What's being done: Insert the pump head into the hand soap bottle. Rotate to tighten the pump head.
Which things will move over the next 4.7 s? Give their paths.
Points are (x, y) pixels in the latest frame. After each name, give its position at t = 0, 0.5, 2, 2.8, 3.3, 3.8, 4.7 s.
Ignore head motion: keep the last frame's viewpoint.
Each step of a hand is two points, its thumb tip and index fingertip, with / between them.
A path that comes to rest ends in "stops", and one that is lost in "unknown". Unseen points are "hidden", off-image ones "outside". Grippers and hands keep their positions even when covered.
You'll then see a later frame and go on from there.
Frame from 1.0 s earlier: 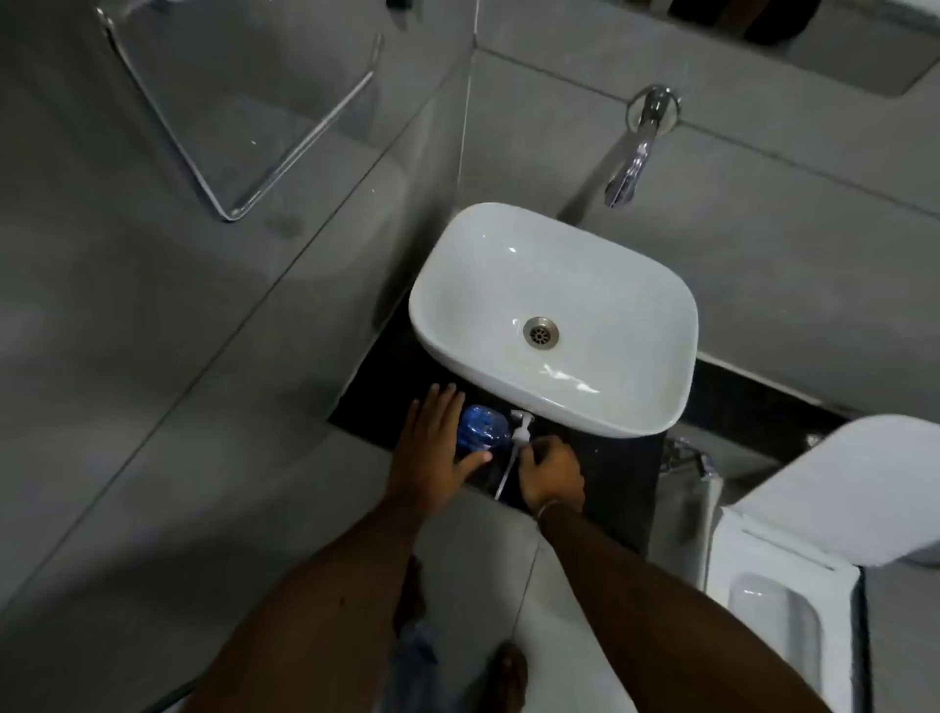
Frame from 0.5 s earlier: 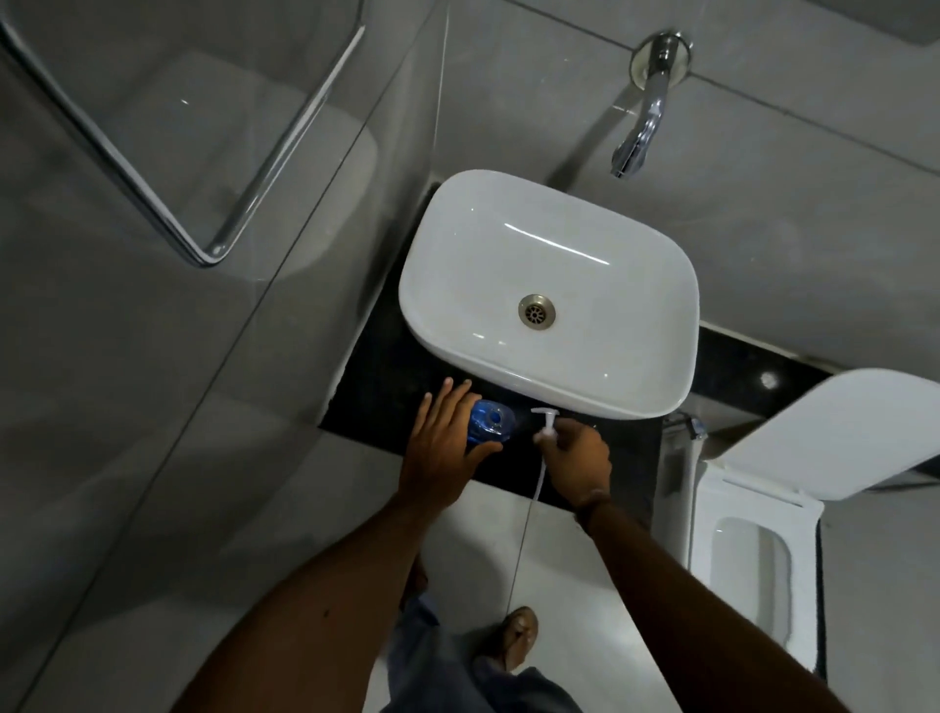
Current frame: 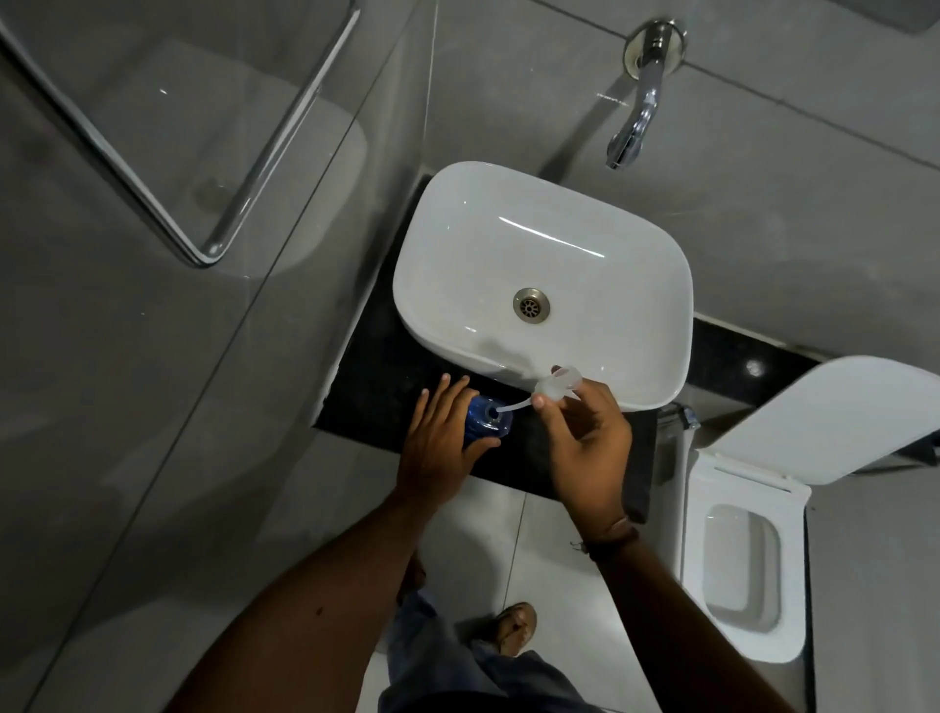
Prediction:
white soap pump head with tube: (549, 390) (492, 409) (499, 411) stops
left hand: (496, 435)/(470, 390) (492, 429)/(469, 390) (480, 422)/(467, 392) (483, 423)/(466, 391) (494, 434)/(468, 392) (490, 424)/(470, 393) (495, 436)/(472, 396)
right hand: (540, 397)/(552, 375) (488, 419)/(488, 401) (480, 438)/(510, 426) (477, 416)/(502, 411) (496, 418)/(512, 381) (483, 409)/(501, 386) (505, 439)/(513, 409)

